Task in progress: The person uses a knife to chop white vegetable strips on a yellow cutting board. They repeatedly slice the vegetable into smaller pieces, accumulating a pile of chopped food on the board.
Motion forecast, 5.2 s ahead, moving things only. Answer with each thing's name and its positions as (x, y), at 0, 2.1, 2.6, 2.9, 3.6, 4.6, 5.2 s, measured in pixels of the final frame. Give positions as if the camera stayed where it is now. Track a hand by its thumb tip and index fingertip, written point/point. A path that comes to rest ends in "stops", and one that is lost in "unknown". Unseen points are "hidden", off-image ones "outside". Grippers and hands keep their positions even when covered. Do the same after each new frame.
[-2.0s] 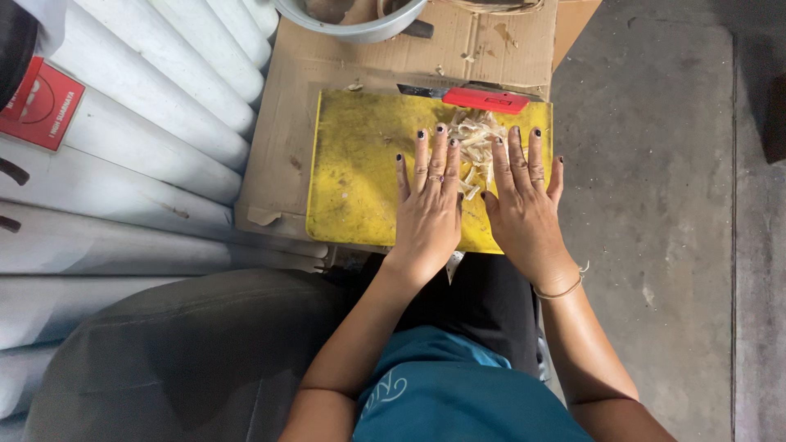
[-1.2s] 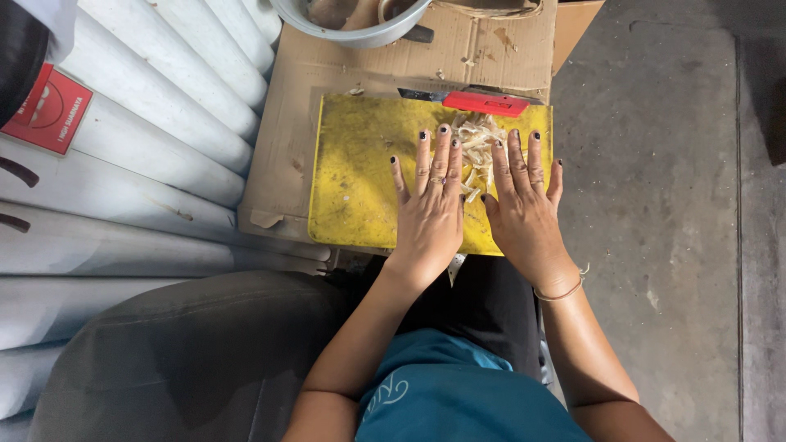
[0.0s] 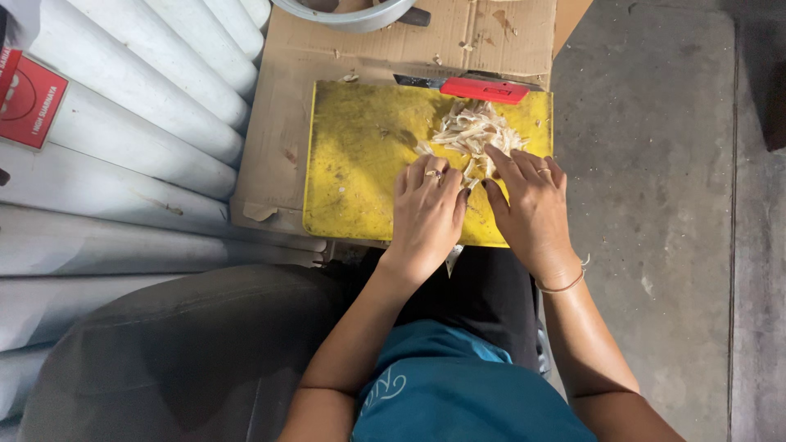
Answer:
red utility knife: (463, 87) (496, 185) (493, 224) (489, 224) (478, 221) (473, 215) (489, 234)
right hand: (488, 186)/(488, 147) (510, 209)/(504, 185) (501, 249)/(500, 217) (495, 247)/(494, 217) (483, 247)/(485, 216) (476, 246)/(476, 215) (497, 266)/(496, 235)

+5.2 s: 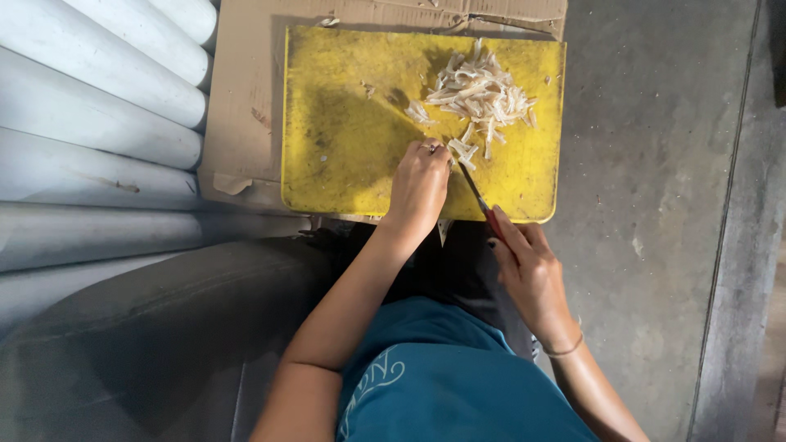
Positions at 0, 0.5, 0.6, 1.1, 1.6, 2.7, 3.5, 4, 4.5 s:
red utility knife: (489, 214) (478, 200) (478, 200) (467, 184) (493, 213) (478, 198) (481, 217) (482, 203) (474, 198)
right hand: (496, 245)/(496, 211) (482, 228)/(483, 196) (482, 228)/(483, 196) (472, 216)/(473, 182) (498, 245)/(497, 212) (484, 227)/(484, 195) (489, 246)/(488, 215) (488, 232)/(488, 199) (481, 227)/(480, 195)

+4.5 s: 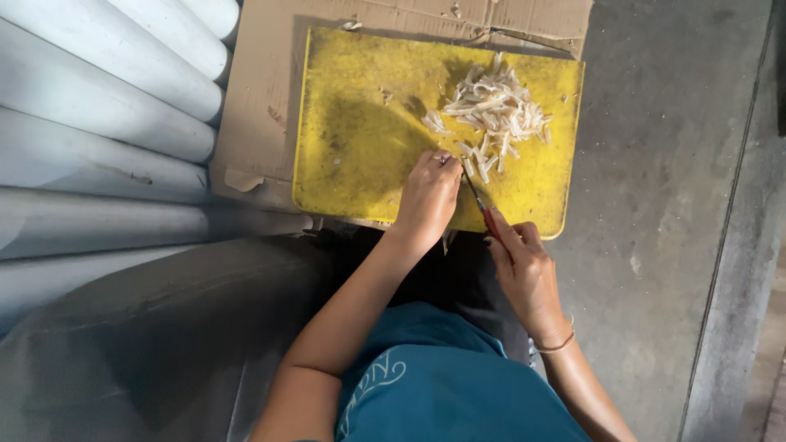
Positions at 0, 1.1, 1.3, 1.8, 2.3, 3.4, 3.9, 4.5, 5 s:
red utility knife: (485, 212) (497, 213) (493, 219) (474, 221) (511, 201) (491, 210) (488, 208) (486, 221) (497, 217)
small white vegetable piece: (435, 123) (435, 123) (435, 123) (441, 121) (458, 149) (465, 169) (464, 166) (466, 166) (469, 176)
left hand: (455, 175)/(456, 172) (448, 173)/(463, 163) (457, 176)/(462, 161) (442, 146)/(455, 143) (454, 151)/(458, 151) (459, 171)/(462, 170) stops
right hand: (490, 241)/(491, 210) (502, 247)/(505, 215) (499, 251)/(500, 220) (482, 248)/(482, 214) (517, 230)/(519, 199) (493, 240)/(496, 208) (491, 237)/(494, 205) (490, 253)/(494, 221) (500, 247)/(503, 215)

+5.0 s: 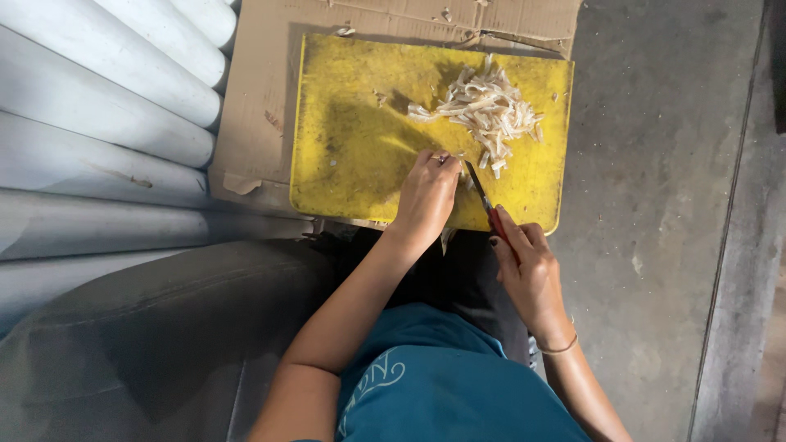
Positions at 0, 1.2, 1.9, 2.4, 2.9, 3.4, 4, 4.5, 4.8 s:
red utility knife: (491, 214) (491, 232) (484, 210) (490, 210) (484, 209) (478, 213) (486, 215) (476, 202) (482, 227)
right hand: (495, 243)/(497, 211) (494, 261)/(495, 228) (489, 240)/(490, 208) (493, 239)/(495, 208) (489, 238)/(490, 207) (483, 243)/(486, 211) (491, 246)/(492, 215) (479, 231)/(482, 200) (488, 255)/(490, 223)

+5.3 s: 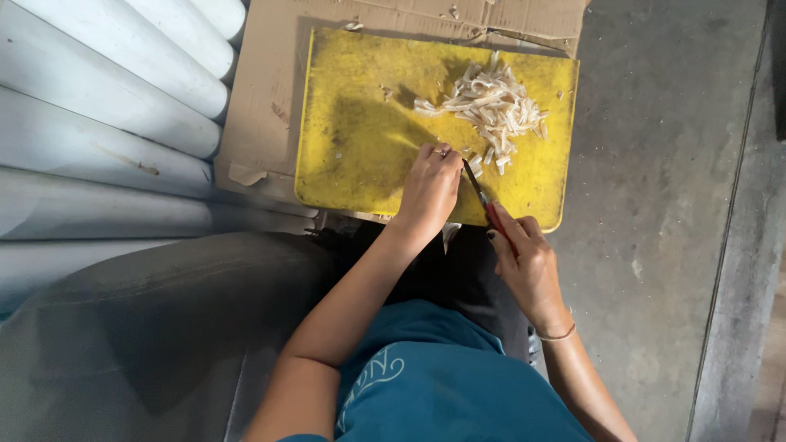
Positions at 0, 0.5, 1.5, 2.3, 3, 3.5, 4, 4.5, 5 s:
red utility knife: (488, 206) (481, 207) (487, 205) (516, 199) (501, 189) (498, 192) (494, 200) (491, 200) (498, 216)
pale folded vegetable piece: (426, 107) (426, 107) (426, 107) (426, 107) (436, 113) (448, 150) (459, 144) (465, 143) (463, 158)
left hand: (456, 169)/(457, 166) (456, 167)/(456, 165) (457, 170)/(458, 167) (447, 147)/(453, 135) (433, 124)/(437, 113) (442, 153)/(439, 151) (446, 154)/(455, 137) (451, 159)/(462, 141) (447, 162)/(462, 157)
right hand: (492, 236)/(493, 204) (486, 236)/(488, 205) (490, 233)/(492, 203) (525, 225)/(521, 195) (513, 216)/(509, 186) (505, 217)/(506, 189) (500, 222)/(501, 193) (496, 226)/(499, 197) (508, 245)/(509, 214)

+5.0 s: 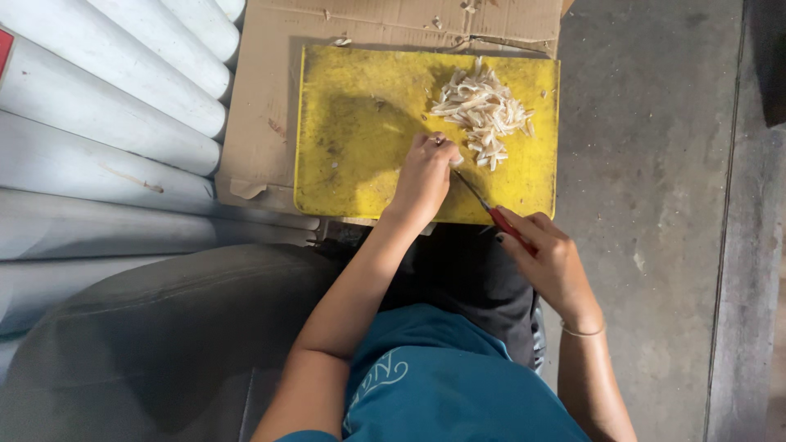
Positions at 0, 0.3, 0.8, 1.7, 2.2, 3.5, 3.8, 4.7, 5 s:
red utility knife: (493, 212) (505, 204) (486, 202) (484, 208) (480, 209) (486, 227) (480, 212) (482, 230) (483, 211)
pale folded vegetable piece: (456, 160) (456, 161) (454, 171) stops
left hand: (441, 164)/(455, 158) (442, 167)/(453, 164) (437, 172)/(452, 167) (446, 176)/(454, 175) (443, 181)/(455, 168) stops
right hand: (504, 240)/(503, 209) (512, 234)/(511, 202) (494, 233)/(495, 201) (494, 239)/(494, 206) (490, 243)/(490, 206) (495, 260)/(497, 222) (490, 247)/(489, 208) (490, 264)/(491, 227) (491, 248)/(493, 209)

